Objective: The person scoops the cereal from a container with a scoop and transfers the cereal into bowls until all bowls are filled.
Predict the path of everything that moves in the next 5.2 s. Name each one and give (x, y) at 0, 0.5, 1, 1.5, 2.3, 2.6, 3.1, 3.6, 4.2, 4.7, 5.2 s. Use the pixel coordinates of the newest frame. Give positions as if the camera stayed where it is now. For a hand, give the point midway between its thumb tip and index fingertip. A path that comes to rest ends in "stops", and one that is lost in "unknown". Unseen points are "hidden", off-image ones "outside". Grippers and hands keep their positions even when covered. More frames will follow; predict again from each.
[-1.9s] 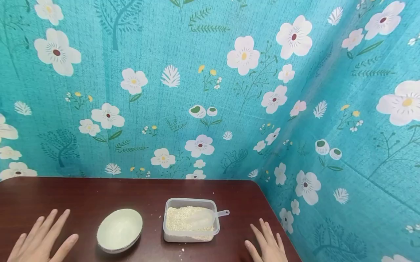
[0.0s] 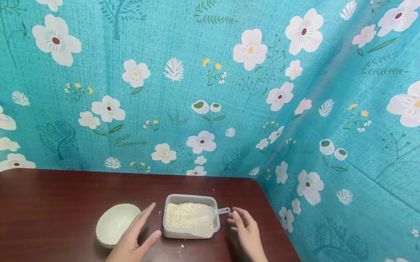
translucent plastic scoop: (205, 215) (205, 215) (206, 215) (205, 216) (203, 215) (201, 215) stops
left hand: (162, 217) (170, 212) stops
right hand: (237, 210) (233, 208) (228, 209) (224, 210) (221, 210) (218, 210) (213, 210) (210, 213) (207, 217) (209, 217) (214, 219)

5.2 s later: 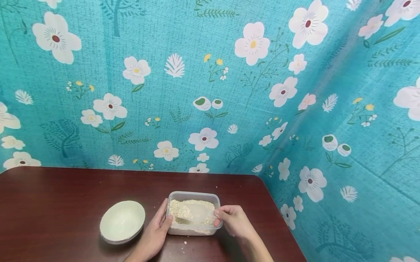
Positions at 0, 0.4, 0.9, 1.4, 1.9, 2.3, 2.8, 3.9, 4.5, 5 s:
translucent plastic scoop: (200, 213) (201, 209) (203, 206) (203, 204) (193, 203) (182, 202) (165, 205) (145, 212) (142, 216) (138, 217)
left hand: (173, 207) (172, 202) (172, 191) (168, 187) (153, 187) (135, 191) (112, 192) (102, 203) (107, 207) (109, 208)
right hand: (217, 216) (221, 215) (224, 211) (224, 209) (214, 207) (204, 204) (188, 204) (167, 207) (160, 211) (155, 214)

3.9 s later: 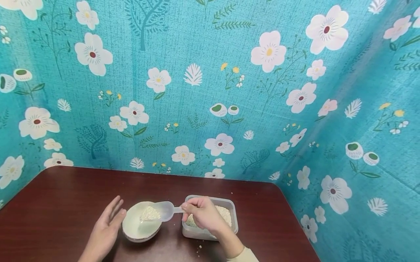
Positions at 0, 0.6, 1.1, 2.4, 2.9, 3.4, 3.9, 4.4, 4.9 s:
translucent plastic scoop: (163, 212) (160, 215) (157, 216) (155, 219) (156, 218) (159, 215) (168, 211) (185, 211) (205, 214)
left hand: (125, 202) (129, 205) (131, 207) (129, 213) (126, 203) (128, 199) (140, 197) (157, 198) (177, 200)
right hand: (184, 209) (177, 212) (173, 214) (171, 224) (170, 221) (178, 215) (191, 212) (206, 214) (226, 219)

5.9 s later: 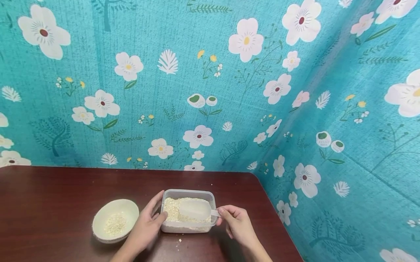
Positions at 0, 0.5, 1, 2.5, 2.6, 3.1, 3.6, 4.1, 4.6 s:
translucent plastic scoop: (199, 211) (199, 213) (199, 214) (191, 213) (190, 213) (184, 211) stops
right hand: (221, 212) (217, 213) (215, 212) (207, 213) (205, 213) (198, 213) (197, 214) (198, 216) (201, 216)

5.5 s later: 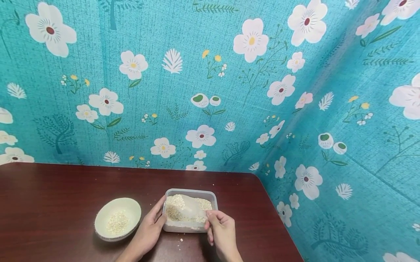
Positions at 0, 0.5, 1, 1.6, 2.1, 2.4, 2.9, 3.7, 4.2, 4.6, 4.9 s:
translucent plastic scoop: (192, 208) (196, 205) (200, 198) (203, 196) (202, 195) (197, 195) (184, 195) (161, 201) (148, 202) (144, 202) (143, 203)
left hand: (170, 204) (169, 204) (170, 205) (169, 206) (165, 201) (162, 197) (146, 191) (110, 190) (95, 195) (95, 200) (97, 203)
right hand: (209, 215) (212, 213) (217, 208) (220, 204) (219, 205) (215, 204) (203, 203) (183, 205) (170, 204) (166, 203) (165, 204)

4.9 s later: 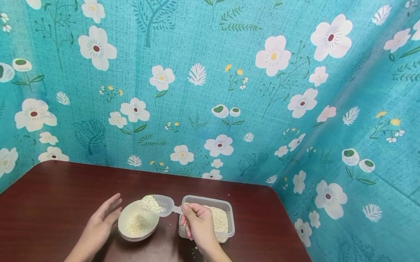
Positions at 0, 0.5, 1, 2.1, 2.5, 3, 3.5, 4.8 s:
translucent plastic scoop: (163, 206) (161, 208) (158, 208) (151, 213) (149, 214) (149, 215) (150, 215) (166, 207)
left hand: (122, 202) (125, 206) (127, 211) (127, 212) (127, 212) (127, 212) (126, 212) (131, 198)
right hand: (184, 208) (180, 209) (176, 209) (163, 219) (163, 225) (163, 228) (162, 227) (186, 209)

